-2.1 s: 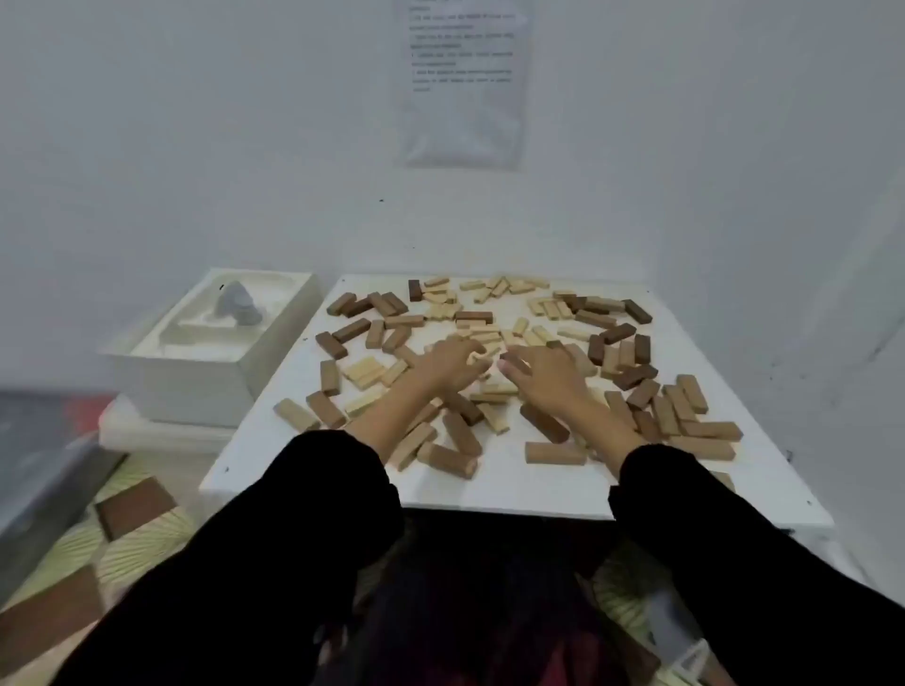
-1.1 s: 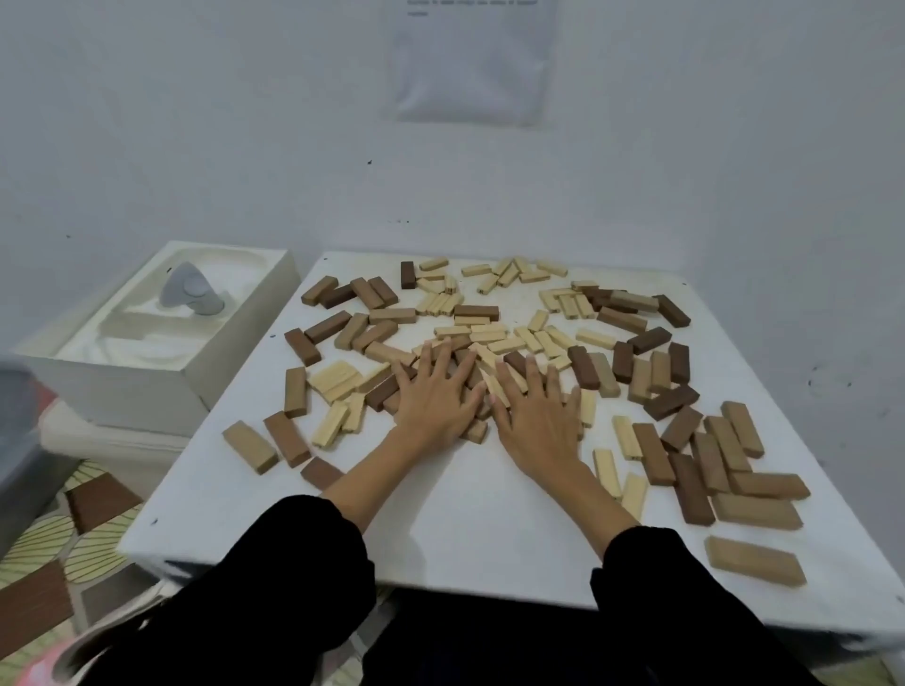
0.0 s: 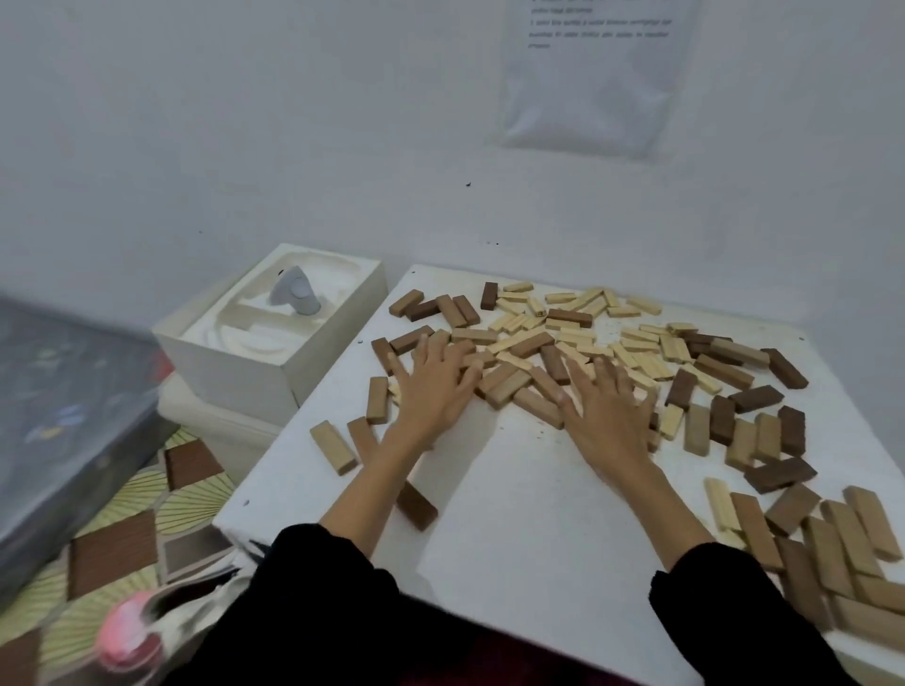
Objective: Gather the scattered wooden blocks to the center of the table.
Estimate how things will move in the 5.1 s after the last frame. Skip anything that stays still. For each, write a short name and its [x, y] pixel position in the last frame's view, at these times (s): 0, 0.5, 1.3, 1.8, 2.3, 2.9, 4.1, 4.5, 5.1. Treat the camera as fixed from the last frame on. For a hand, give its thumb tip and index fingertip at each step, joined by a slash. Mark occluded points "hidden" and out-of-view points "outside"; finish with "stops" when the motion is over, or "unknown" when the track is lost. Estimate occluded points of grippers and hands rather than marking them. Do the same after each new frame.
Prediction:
pile of wooden blocks: [580, 371] [579, 388] [599, 388] [601, 365] [602, 364] [592, 365] [579, 352] [561, 356] [564, 357]
left hand: [475, 358]/[473, 341] [417, 439]/[391, 398] [468, 413]/[440, 376] [486, 371]/[443, 342] [538, 388]/[497, 345] [460, 362]/[438, 340] [727, 428]/[712, 375] [738, 477]/[721, 397] [717, 469]/[695, 421]
right hand: [562, 388]/[571, 355] [746, 511]/[776, 481] [707, 500]/[769, 456] [687, 431]/[728, 405] [765, 408]/[800, 406] [646, 480]/[652, 420] [795, 403]/[848, 396] [742, 399]/[758, 375] [752, 473]/[749, 416]

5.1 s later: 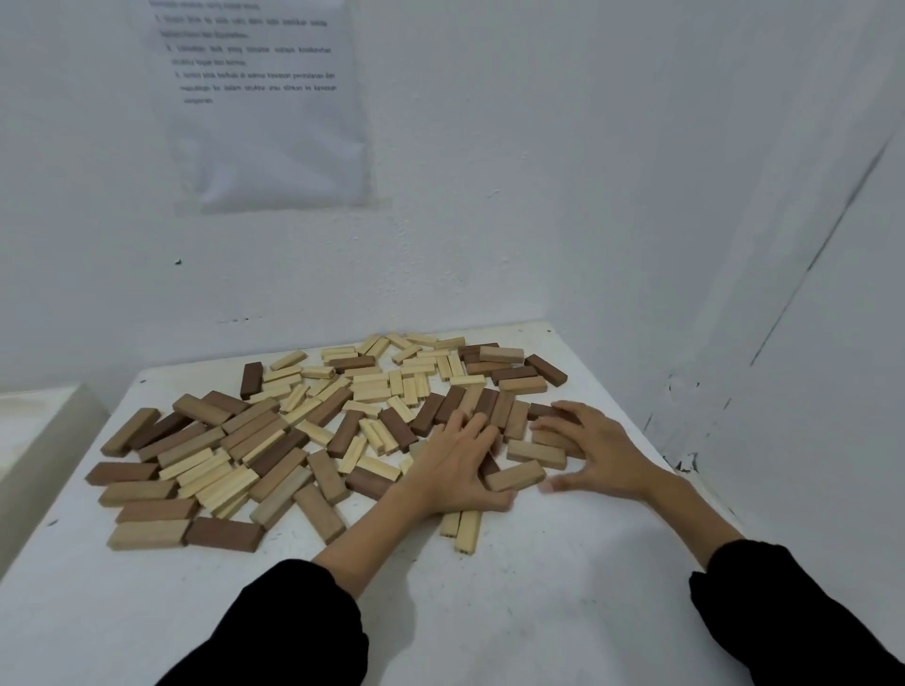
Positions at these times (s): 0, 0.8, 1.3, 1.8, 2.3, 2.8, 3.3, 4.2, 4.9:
pile of wooden blocks: [346, 436] [372, 423] [370, 426] [338, 430] [335, 426] [355, 425] [341, 432] [338, 423] [336, 422]
left hand: [515, 497]/[489, 449] [353, 366]/[348, 375] [382, 406]/[374, 392] [462, 534]/[461, 477] [439, 454]/[428, 423] [357, 434]/[342, 393] [351, 540]/[338, 448] [357, 526]/[361, 438] [379, 530]/[382, 448]
right hand: [541, 488]/[528, 425] [411, 403]/[430, 370] [430, 407]/[435, 375] [501, 515]/[498, 445] [467, 431]/[485, 419] [415, 418]/[427, 391] [393, 572]/[423, 463] [403, 479]/[425, 425] [375, 391]/[389, 362]

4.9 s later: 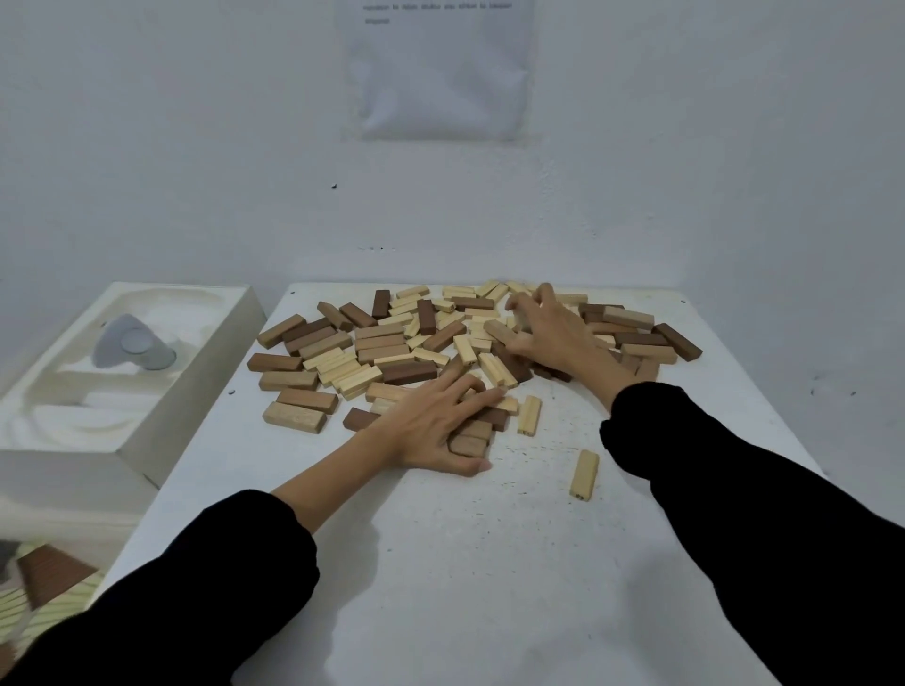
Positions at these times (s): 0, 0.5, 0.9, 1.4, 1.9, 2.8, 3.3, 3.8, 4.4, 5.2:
pile of wooden blocks: [460, 354] [465, 354] [470, 354] [468, 355] [468, 354] [480, 350] [463, 344] [484, 340] [465, 346] [488, 341]
left hand: [492, 458]/[499, 386] [493, 462]/[486, 389] [495, 459]/[490, 390] [494, 461]/[485, 397] [496, 461]/[482, 405] [502, 319]/[466, 298] [380, 323]/[376, 321] [285, 312]/[293, 305] [274, 324]/[278, 315] [324, 353]/[303, 337]
right hand: [498, 331]/[513, 305] [544, 402]/[526, 393] [550, 427]/[552, 406] [568, 411]/[576, 391] [568, 411]/[575, 396] [577, 403]/[581, 385] [546, 320]/[540, 307] [389, 358]/[389, 339] [278, 412]/[309, 379] [320, 405]/[343, 372]

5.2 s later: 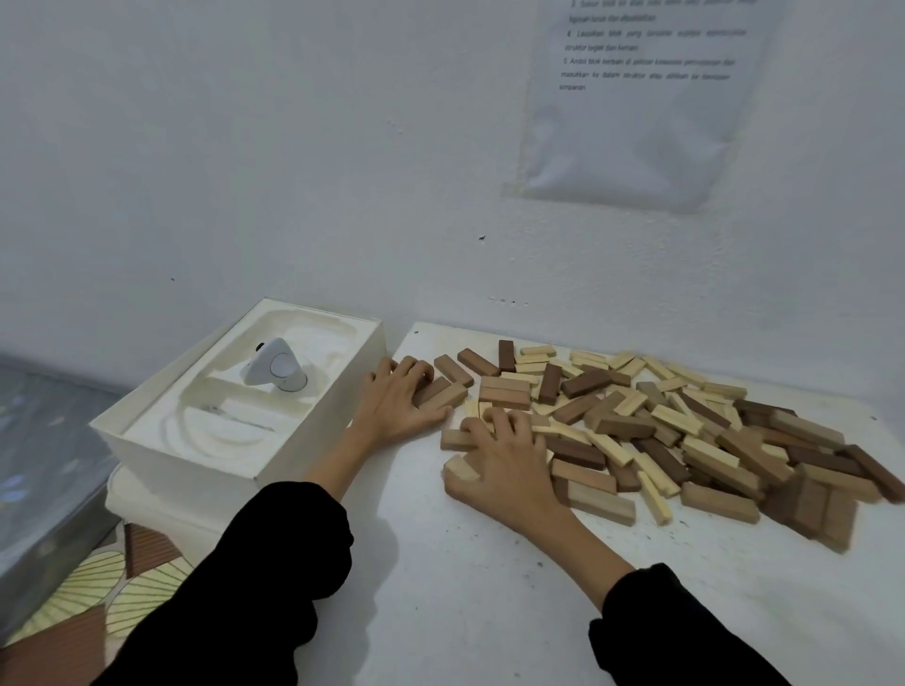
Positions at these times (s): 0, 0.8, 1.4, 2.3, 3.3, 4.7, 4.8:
pile of wooden blocks: [636, 431] [658, 441] [631, 433] [645, 436] [681, 443] [640, 432] [639, 432]
left hand: [451, 409]/[426, 383] [525, 382]/[492, 352] [576, 348]/[573, 353] [486, 434]/[470, 416] [532, 350]/[515, 376] [512, 332]/[512, 332] [512, 326]/[518, 326]
right hand: [446, 469]/[466, 432] [589, 381]/[592, 368] [663, 400]/[676, 369] [473, 567]/[470, 481] [566, 409]/[604, 394] [677, 393]/[676, 395] [680, 393]/[677, 394]

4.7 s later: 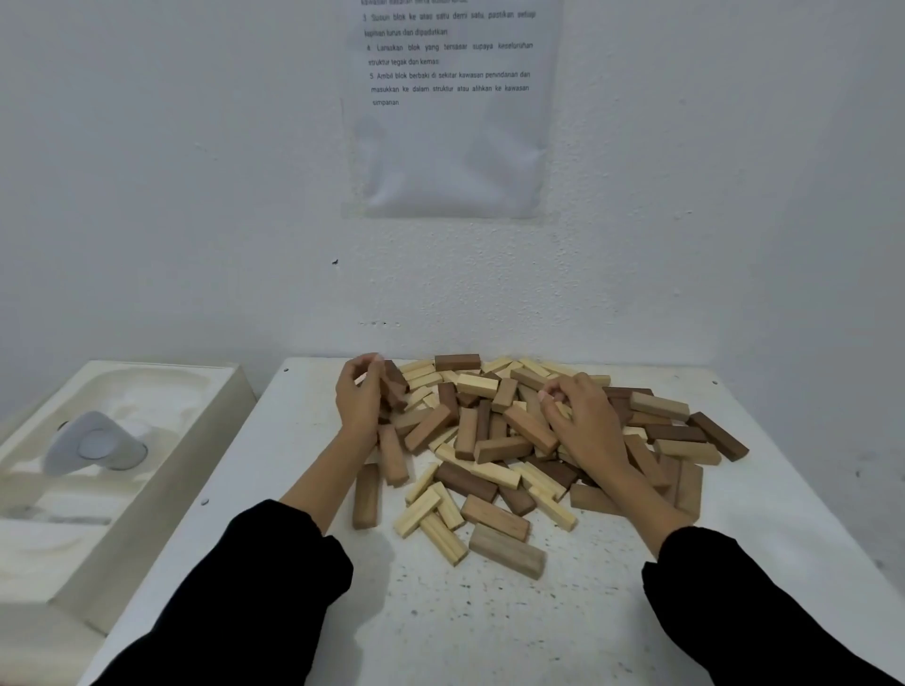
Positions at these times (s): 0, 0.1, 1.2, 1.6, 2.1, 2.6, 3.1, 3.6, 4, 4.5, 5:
pile of wooden blocks: [516, 438] [516, 438] [541, 440] [536, 440] [518, 441] [533, 451] [528, 443] stops
left hand: [378, 358]/[379, 358] [377, 351]/[384, 351] [422, 412]/[430, 401] [392, 383]/[387, 372] [399, 389]/[403, 381] [494, 578]/[509, 487] [522, 570]/[517, 465] [452, 398]/[453, 373] [467, 402]/[453, 368] [462, 404]/[457, 367] [455, 388]/[447, 364]
right hand: [543, 394]/[543, 395] [546, 393]/[544, 395] [622, 377]/[610, 373] [682, 391]/[680, 399] [632, 372]/[626, 361] [583, 473]/[574, 445] [575, 486]/[606, 433] [548, 458]/[551, 434] [530, 448]/[528, 419] [526, 439]/[533, 434] [525, 439]/[530, 432]

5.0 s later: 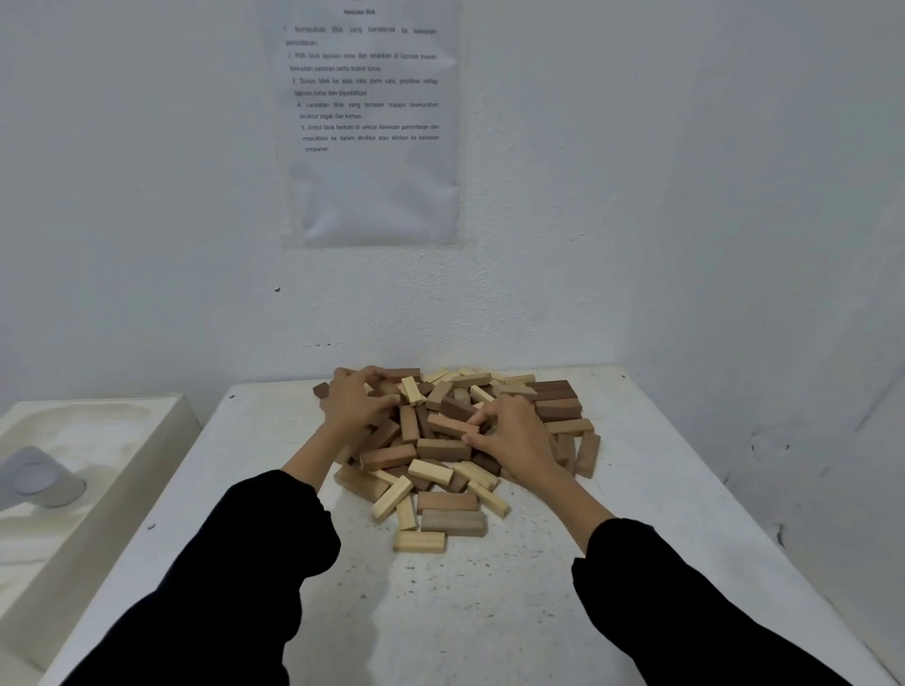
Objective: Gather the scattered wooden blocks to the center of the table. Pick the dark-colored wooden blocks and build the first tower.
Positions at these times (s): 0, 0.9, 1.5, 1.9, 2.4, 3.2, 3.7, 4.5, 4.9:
brown wooden block: [379, 386] [313, 660] [366, 642] [379, 637] [377, 640] [380, 638] [379, 637] [378, 642] [376, 644]
dark brown wooden block: [458, 410] [391, 669] [398, 641] [404, 639] [406, 636] [407, 635] [407, 633] [405, 639] [403, 642]
medium brown wooden block: [452, 426] [378, 641] [456, 614] [427, 653] [432, 632] [432, 636] [433, 632] [428, 638] [428, 641]
left hand: [397, 398]/[389, 378] outside/[339, 590] outside/[385, 576] outside/[381, 576] outside/[400, 568] outside/[396, 560] outside/[401, 581] outside/[395, 579] outside/[400, 587]
right hand: [459, 435]/[464, 429] [407, 628]/[399, 630] [463, 634]/[473, 609] outside/[423, 628] [422, 677]/[427, 570] outside/[420, 573] outside/[409, 575] outside/[415, 580] outside/[410, 586]

